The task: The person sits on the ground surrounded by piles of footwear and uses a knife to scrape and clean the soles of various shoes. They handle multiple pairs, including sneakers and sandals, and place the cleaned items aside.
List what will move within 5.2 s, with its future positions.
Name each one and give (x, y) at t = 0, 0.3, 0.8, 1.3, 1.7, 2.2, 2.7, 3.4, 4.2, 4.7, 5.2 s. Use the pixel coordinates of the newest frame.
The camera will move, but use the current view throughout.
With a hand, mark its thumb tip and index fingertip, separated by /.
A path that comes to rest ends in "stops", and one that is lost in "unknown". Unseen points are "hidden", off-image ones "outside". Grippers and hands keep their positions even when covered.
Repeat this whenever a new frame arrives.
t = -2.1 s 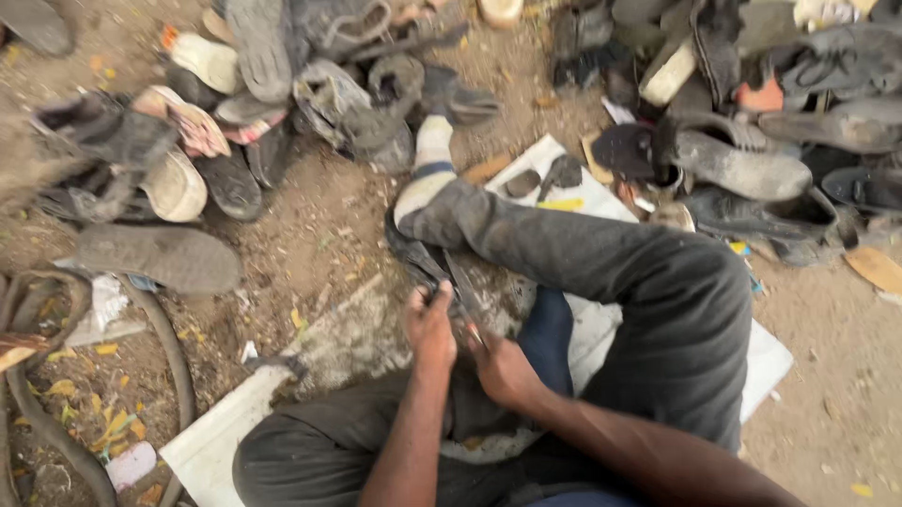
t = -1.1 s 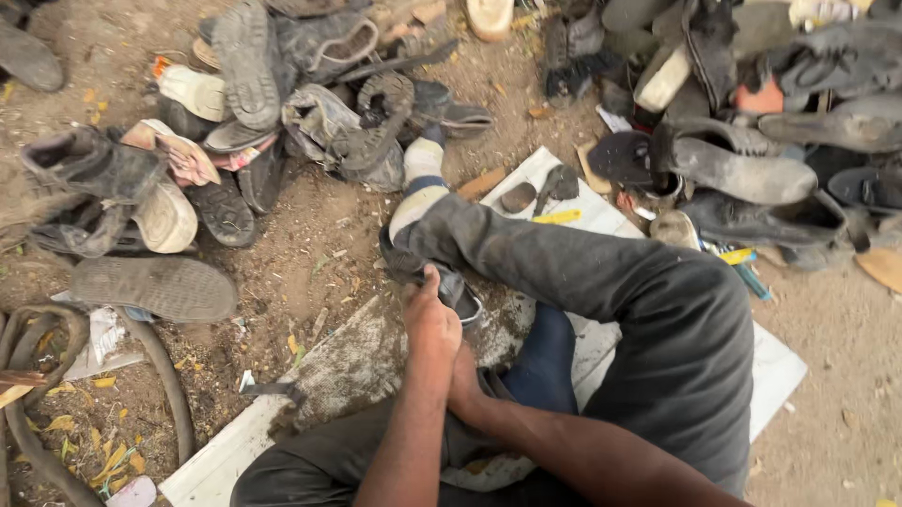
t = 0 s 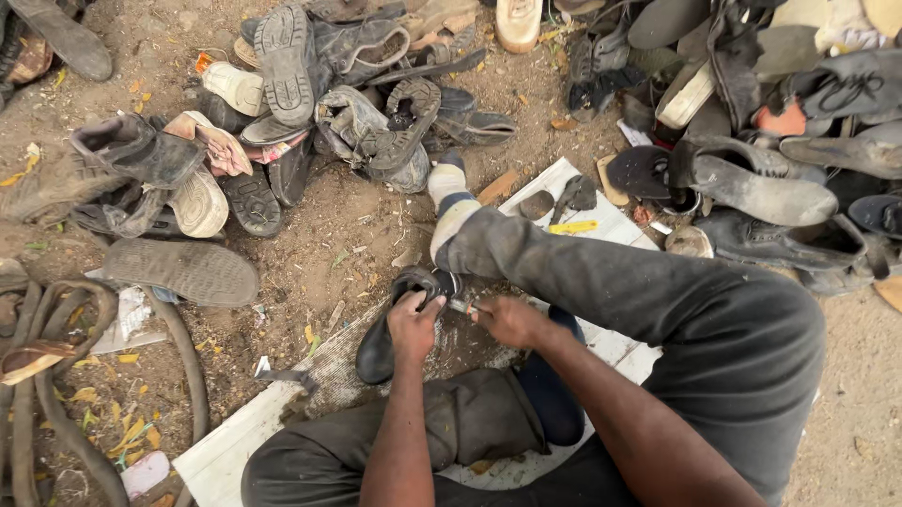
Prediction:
knife: (465, 307) (464, 310) (454, 328) (468, 354) (451, 360) (459, 362) (466, 364) (454, 330) (453, 372) (463, 390) hidden
black shoe with stitched sole: (402, 318) (401, 312) (404, 314) (408, 327) (406, 318) (410, 320) (418, 324) (409, 303) (422, 303) stops
left hand: (443, 294)/(432, 293) (442, 291)/(432, 292) (426, 281)/(421, 290) (410, 297)/(404, 306) (384, 299)/(383, 301) (429, 362)/(403, 340) (433, 367)/(419, 354) (426, 323)/(415, 331) (395, 320)/(403, 308) (408, 322)/(387, 321) (404, 330)/(390, 343)
right hand: (475, 314)/(481, 313) (473, 323)/(480, 336) (458, 338)/(465, 325) (465, 354)/(465, 332) (463, 376)/(470, 365) (464, 376)/(470, 369) (471, 380)/(475, 374) (461, 351)/(461, 339) (448, 377)/(454, 363) (463, 405)/(459, 371) (443, 343)/(438, 317)

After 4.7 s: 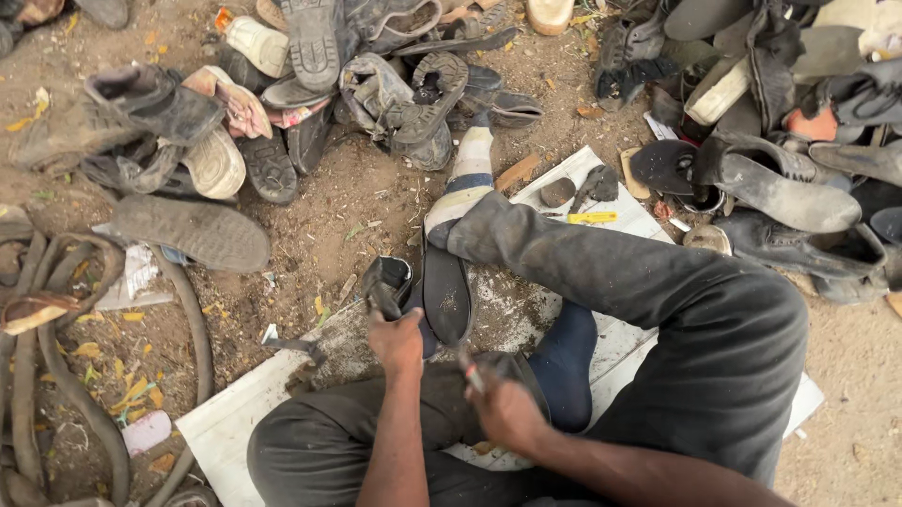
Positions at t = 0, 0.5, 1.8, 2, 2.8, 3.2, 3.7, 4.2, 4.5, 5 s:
knife: (472, 375) hidden (465, 326) (478, 351) (472, 326) (476, 296) (455, 303) (449, 294) (469, 270) (488, 304)
blue strap sandal: hidden hidden hidden hidden hidden hidden hidden (247, 273) (378, 289) (430, 301)
left hand: (421, 303)/(399, 301) (416, 312)/(401, 324) (415, 314)/(401, 323) (356, 330)/(345, 337) (424, 295)/(406, 311) (423, 331)/(420, 333) (222, 364)/(209, 379) (276, 284)/(257, 288) (425, 333)/(399, 319) (462, 317)/(445, 300)
right hand: (472, 389)/(469, 355) (455, 327)/(451, 301) (480, 344)/(480, 334) (488, 362)/(488, 352) (484, 348)/(482, 339) (492, 331)/(490, 321) (473, 330)/(474, 324) (465, 322)/(466, 317) (480, 304)/(475, 294) (508, 341)/(507, 335)

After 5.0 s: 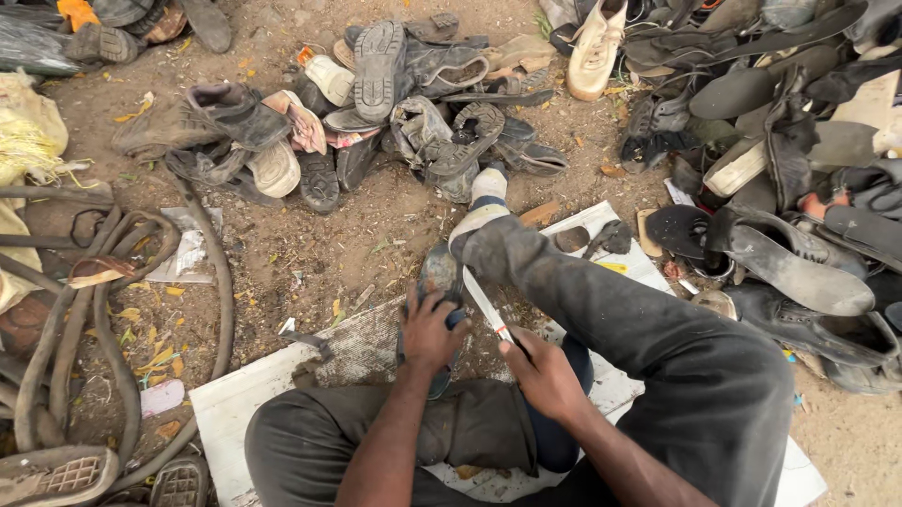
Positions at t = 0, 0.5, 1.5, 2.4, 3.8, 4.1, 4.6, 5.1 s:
knife: (490, 313) (449, 292) (452, 292) (425, 308) (453, 310) (470, 339) (464, 343) (443, 340)
blue strap sandal: (437, 310) (428, 316) (428, 313) (428, 305) (426, 295) (426, 298) (426, 292) (420, 293)
left hand: (465, 330)/(451, 312) (439, 316)/(426, 308) (411, 303)/(393, 314) (385, 308)/(371, 304) (388, 283)/(366, 281) stops
right hand: (504, 348)/(504, 344) (462, 305)/(464, 295) (466, 322)/(466, 301) (438, 321)/(429, 302) (467, 327)/(466, 317) (480, 349)/(475, 335) (466, 365)/(465, 359) (452, 351)/(456, 347)

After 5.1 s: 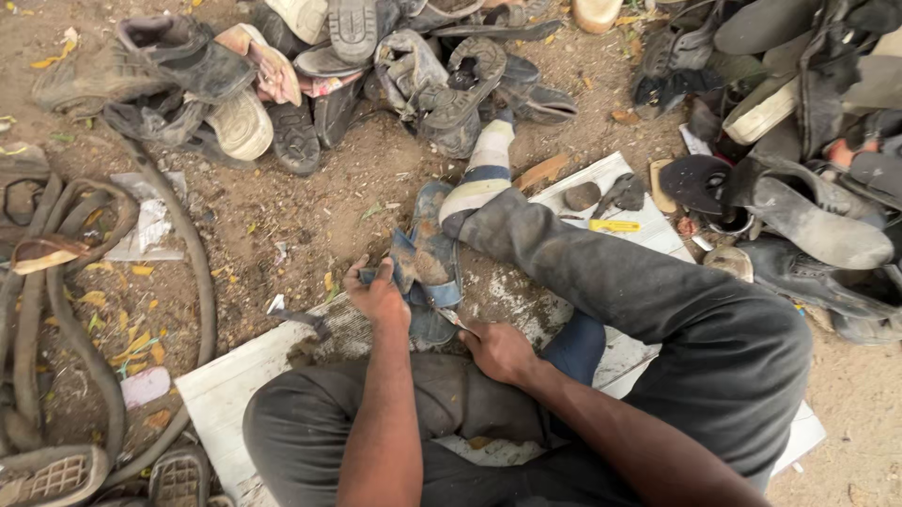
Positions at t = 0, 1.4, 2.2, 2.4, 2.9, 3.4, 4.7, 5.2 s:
knife: (457, 321) (478, 349) (484, 290) (429, 287) (439, 327) (479, 339) (465, 307) (468, 294)
torn dark sandal: (465, 83) (465, 83) (465, 83) (465, 83) (465, 83) (465, 83) (465, 83) (396, 151)
left hand: (388, 258)/(365, 260) (393, 273)/(376, 275) (364, 270)/(340, 249) (380, 282)/(348, 250) (376, 287)/(358, 263) (224, 294)/(244, 280) (438, 192)/(416, 155) (385, 182)/(378, 176)
right hand: (467, 335)/(470, 328) (477, 366)/(479, 356) (504, 322)/(504, 309) (439, 297)/(430, 278) (442, 332)/(432, 311) (488, 360)/(488, 352) (475, 329)/(472, 308) (479, 316)/(477, 305)

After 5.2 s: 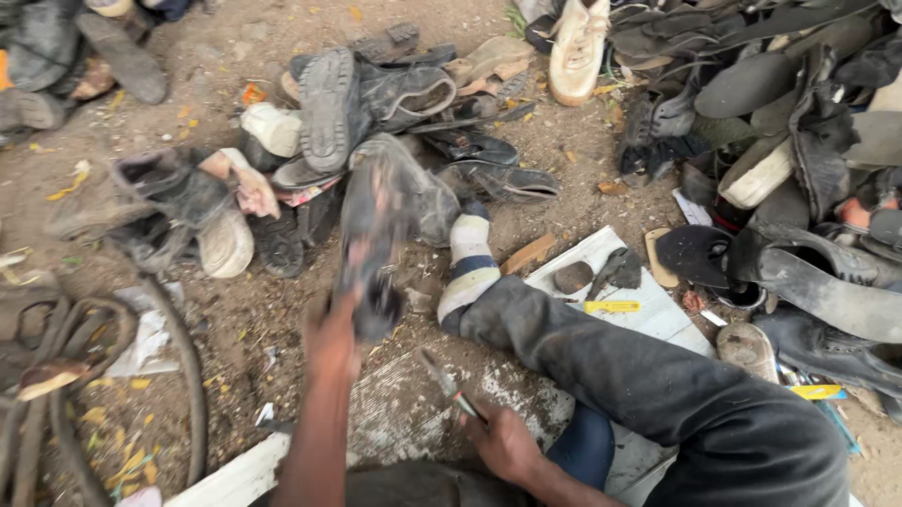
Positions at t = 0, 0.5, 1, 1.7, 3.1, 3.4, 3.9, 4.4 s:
knife: (454, 393) (475, 390) (477, 411) (480, 385) (463, 408) (463, 414) (456, 423) (445, 444)
torn dark sandal: (372, 253) (378, 356) (380, 349) (397, 331) (415, 313) (413, 313) (416, 311) (414, 318)
left hand: (359, 290)/(354, 281) (389, 399)/(365, 419) (428, 416)/(404, 397) (432, 393)/(435, 383) (427, 354)/(426, 347) (433, 353)/(438, 344) (435, 353)/(436, 342) (403, 348)/(408, 348)
right hand: (466, 418)/(465, 403) (489, 426)/(493, 395) (496, 434)/(493, 408) (496, 432)/(500, 394) (468, 422)/(468, 405) (465, 429)/(466, 419) (456, 446)/(458, 432) (440, 452)/(446, 427)

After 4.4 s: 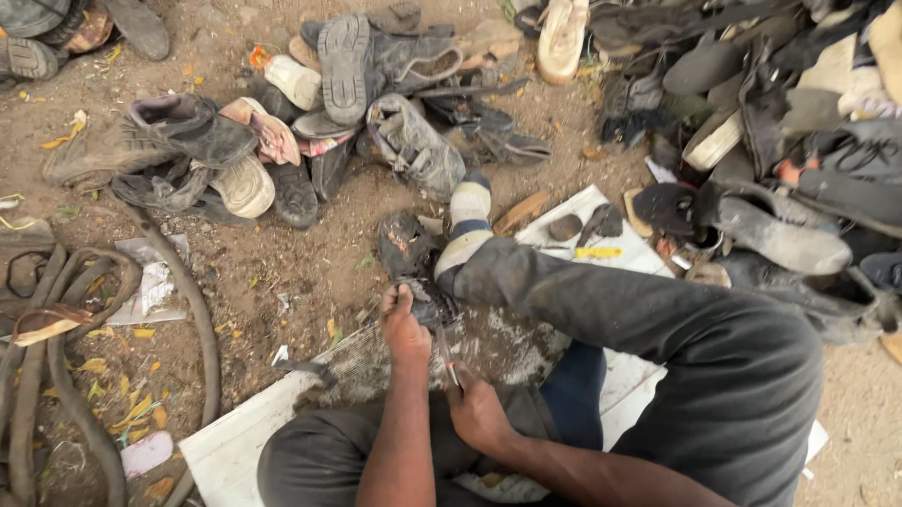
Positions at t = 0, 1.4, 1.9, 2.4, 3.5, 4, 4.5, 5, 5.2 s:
knife: (450, 366) (470, 341) (433, 369) (506, 357) (459, 368) (473, 337) (478, 342) (464, 334) (464, 357)
torn dark sandal: (411, 268) (390, 285) (390, 281) (386, 292) (391, 303) (426, 301) (434, 294) (432, 301) (428, 304)
left hand: (407, 285)/(411, 285) (446, 302)/(442, 295) (406, 296)/(390, 281) (428, 315)/(430, 307) (379, 293)/(382, 293) (439, 355)/(417, 325) (457, 330)/(444, 318) (444, 324)/(432, 317) (442, 329)/(428, 327)
right hand: (446, 371)/(449, 353) (471, 360)/(471, 342) (447, 383)/(449, 373) (510, 382)/(513, 360) (454, 373)/(455, 347) (484, 363)/(488, 344) (479, 355)/(479, 330) (468, 349)/(468, 336) (470, 371)/(466, 352)

